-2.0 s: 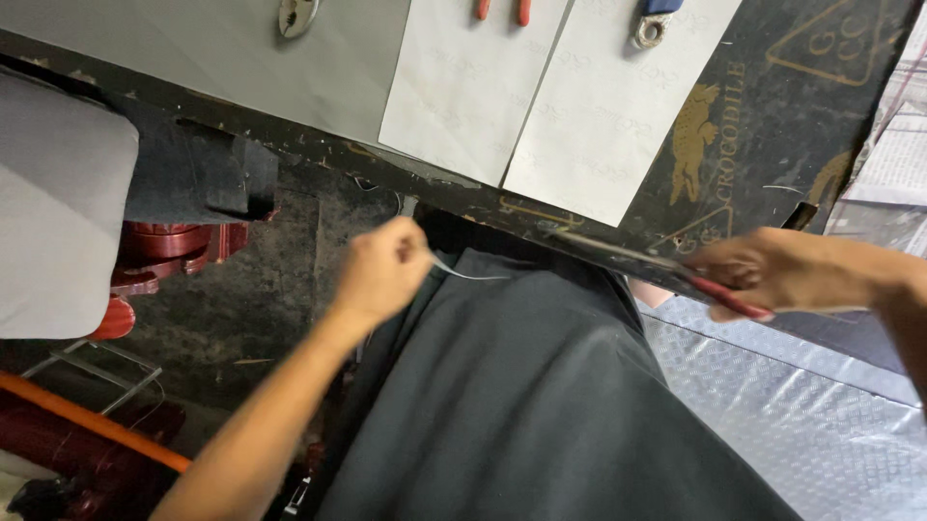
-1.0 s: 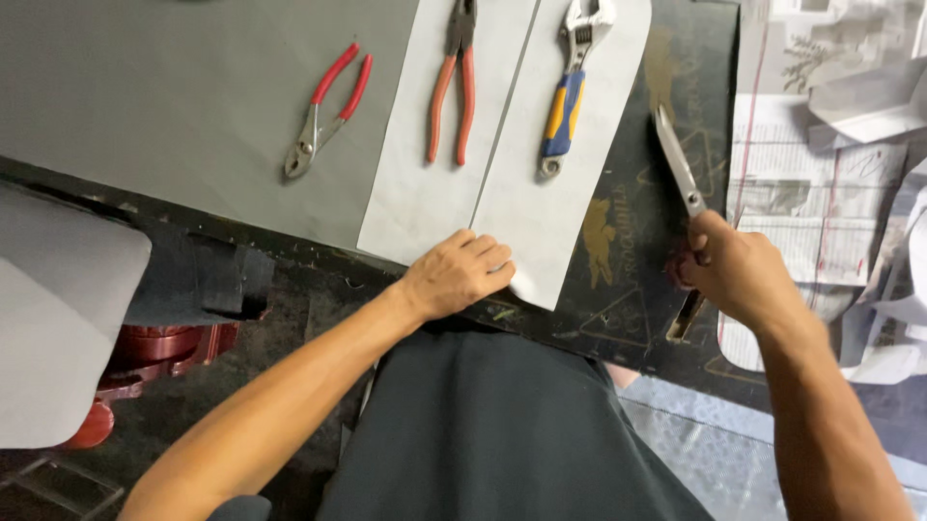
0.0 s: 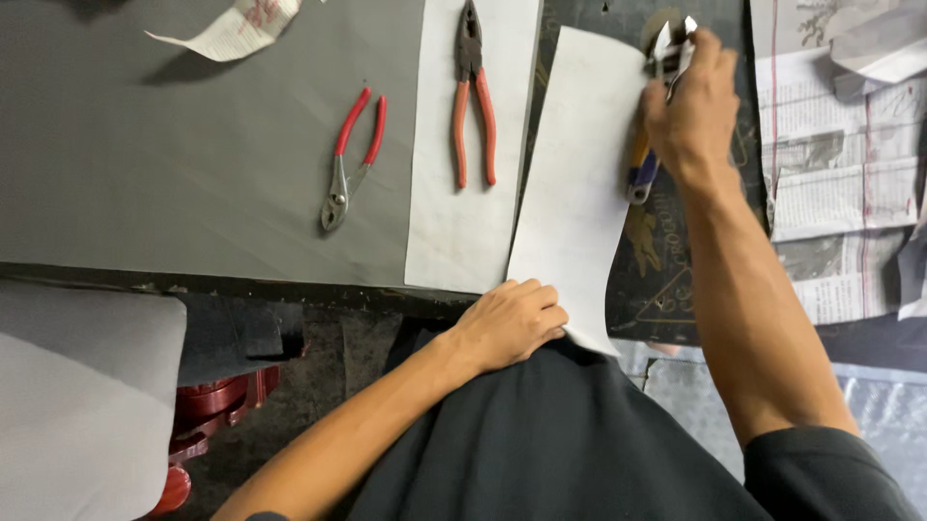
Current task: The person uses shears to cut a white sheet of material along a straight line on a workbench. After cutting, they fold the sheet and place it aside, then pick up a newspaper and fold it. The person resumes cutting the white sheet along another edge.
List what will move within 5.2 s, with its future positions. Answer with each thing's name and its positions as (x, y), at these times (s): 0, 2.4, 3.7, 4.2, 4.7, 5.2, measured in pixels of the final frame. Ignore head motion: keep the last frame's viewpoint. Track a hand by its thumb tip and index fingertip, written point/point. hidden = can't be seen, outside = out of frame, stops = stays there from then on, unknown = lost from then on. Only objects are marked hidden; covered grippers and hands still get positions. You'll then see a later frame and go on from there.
adjustable wrench with blue and yellow handle: (652, 116) (699, 106) stops
cut sheet panel, white back and grey face: (577, 188) (414, 185) (427, 145) (427, 145) (427, 145) (426, 177)
small white marking pencil: hidden hidden (632, 167) (637, 198) (674, 241) (665, 251)
left hand: (561, 334)/(553, 329) (462, 330)/(450, 334) (565, 231)/(606, 134) (566, 229)/(611, 130) (451, 205)/(424, 160) (405, 216)/(348, 180)
right hand: (664, 86)/(701, 35) (621, 10)/(629, 10) (632, 169)/(635, 173) (644, 206)/(649, 203) (643, 238)/(676, 238) (622, 267)/(624, 239)

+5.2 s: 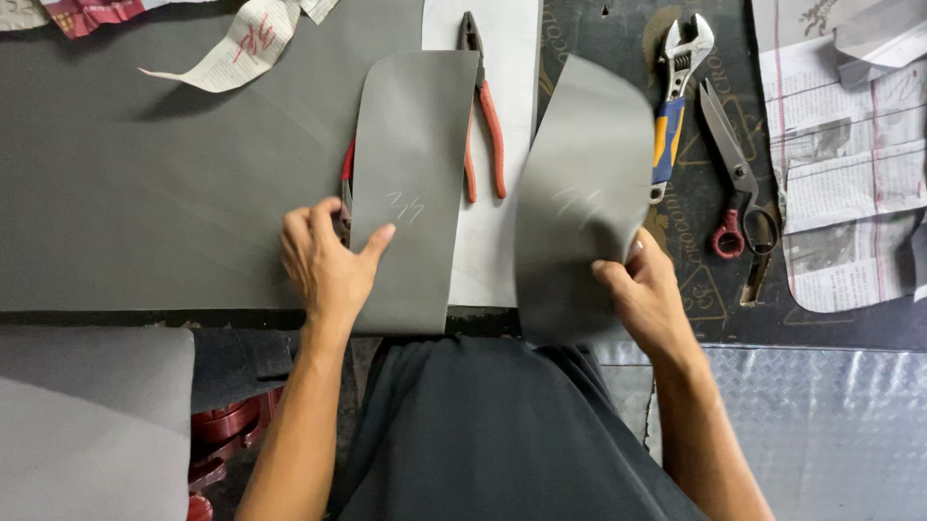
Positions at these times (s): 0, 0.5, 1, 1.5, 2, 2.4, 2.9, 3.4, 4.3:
cut sheet panel, white back and grey face: (410, 195) (396, 187) (394, 186) (352, 179) (370, 153) (507, 221) (583, 202) (673, 226) outside
cut sheet panel, grey face and white back: (582, 203) (551, 228) (613, 192) (451, 29) (459, 145) (558, 83) (603, 242) (720, 229) outside
small white marking pencil: (637, 247) (637, 223) (727, 189) (571, 269) (500, 291) (655, 211) (772, 283) outside hidden
left hand: (390, 233)/(333, 203) (378, 166)/(343, 111) (363, 153)/(344, 153) (302, 217)/(190, 162) (407, 243)/(330, 135) (417, 195)/(432, 136) (581, 270)/(512, 122) (818, 341)/outside (910, 293)/outside
right hand: (599, 266)/(599, 240) (597, 238)/(594, 181) (665, 198)/(677, 120) (532, 214)/(510, 124) (467, 330)/(425, 230) (711, 205)/(598, 191) (708, 273)/(693, 272) (825, 384)/outside outside

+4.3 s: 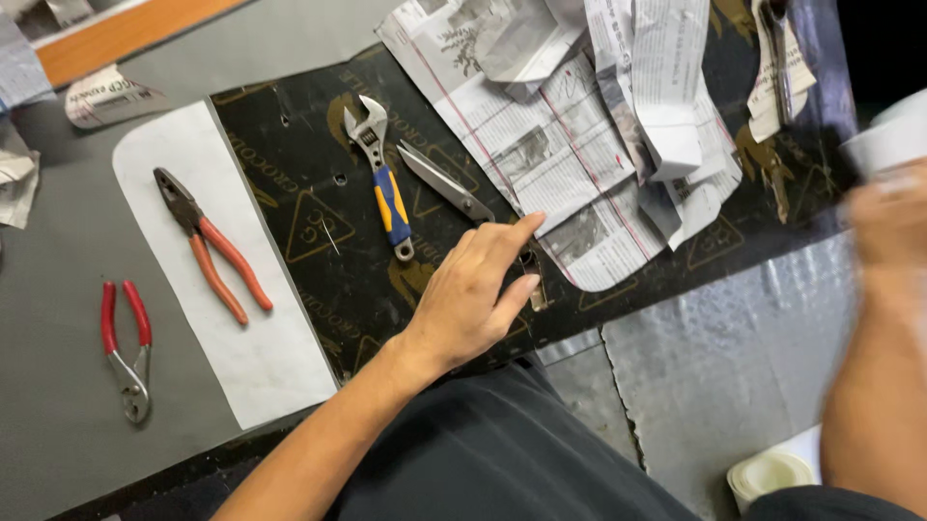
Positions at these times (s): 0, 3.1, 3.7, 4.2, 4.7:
small white marking pencil: hidden hidden (433, 110) (411, 133) (364, 165)
left hand: (534, 279)/(538, 209) outside (74, 105)/outside outside outside
right hand: (801, 199)/(828, 198) outside/(149, 3) (429, 131)/(409, 108) (404, 138)/(390, 135) (344, 172)/(342, 164)

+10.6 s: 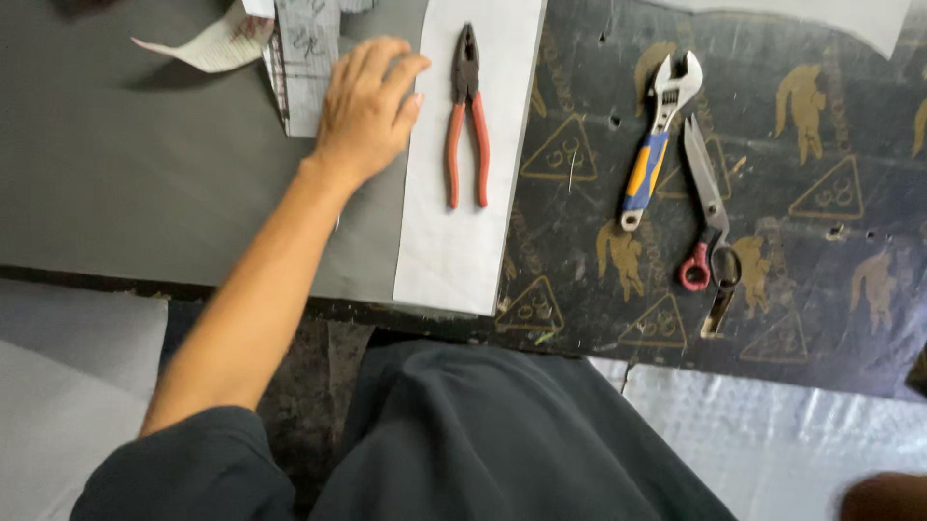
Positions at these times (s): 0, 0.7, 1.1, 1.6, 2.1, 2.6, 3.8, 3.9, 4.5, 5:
large shears with red handle: (714, 217) (714, 217) (714, 217) (714, 217) (734, 135) (737, 151) (549, 344) (545, 350) (533, 332) (531, 328)
left hand: (419, 99)/(422, 62) (471, 58)/(481, 17) (513, 16)/outside (477, 35)/outside (469, 135)/(482, 34) (466, 136)/(473, 49) (508, 264)/(527, 255) stops

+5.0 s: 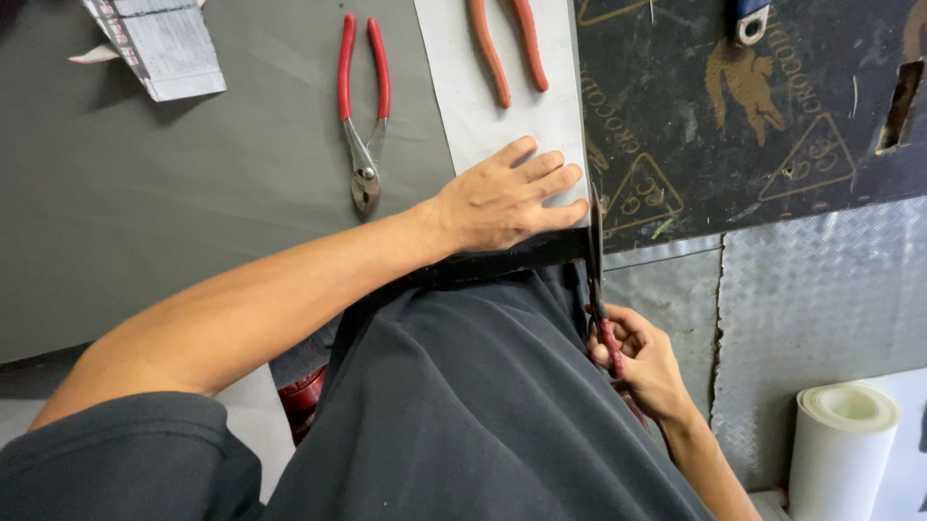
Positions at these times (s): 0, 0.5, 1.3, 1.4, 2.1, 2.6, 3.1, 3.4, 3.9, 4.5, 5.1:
large shears with red handle: (598, 294) (598, 292) (598, 281) (599, 283) (597, 276) (597, 267) (597, 265) (600, 264) (596, 251) (594, 223) (589, 205)
left hand: (549, 215)/(579, 205) (549, 213)/(580, 202) (555, 217)/(582, 206) (554, 217)/(582, 205) (555, 217)/(581, 204) (554, 219)/(582, 206) (558, 219)/(578, 209) (558, 207)/(577, 181) (540, 171)/(570, 128) (542, 178)/(575, 127) (543, 181)/(576, 126)
right hand: (592, 350)/(592, 312) (590, 348)/(590, 312) (593, 335)/(592, 299) (595, 335)/(594, 301) (593, 327)/(592, 294) (594, 318)/(592, 285) (591, 316)/(590, 284) (596, 317)/(589, 286) (590, 306)/(587, 275) (593, 282)/(587, 253) (592, 266)/(587, 238)

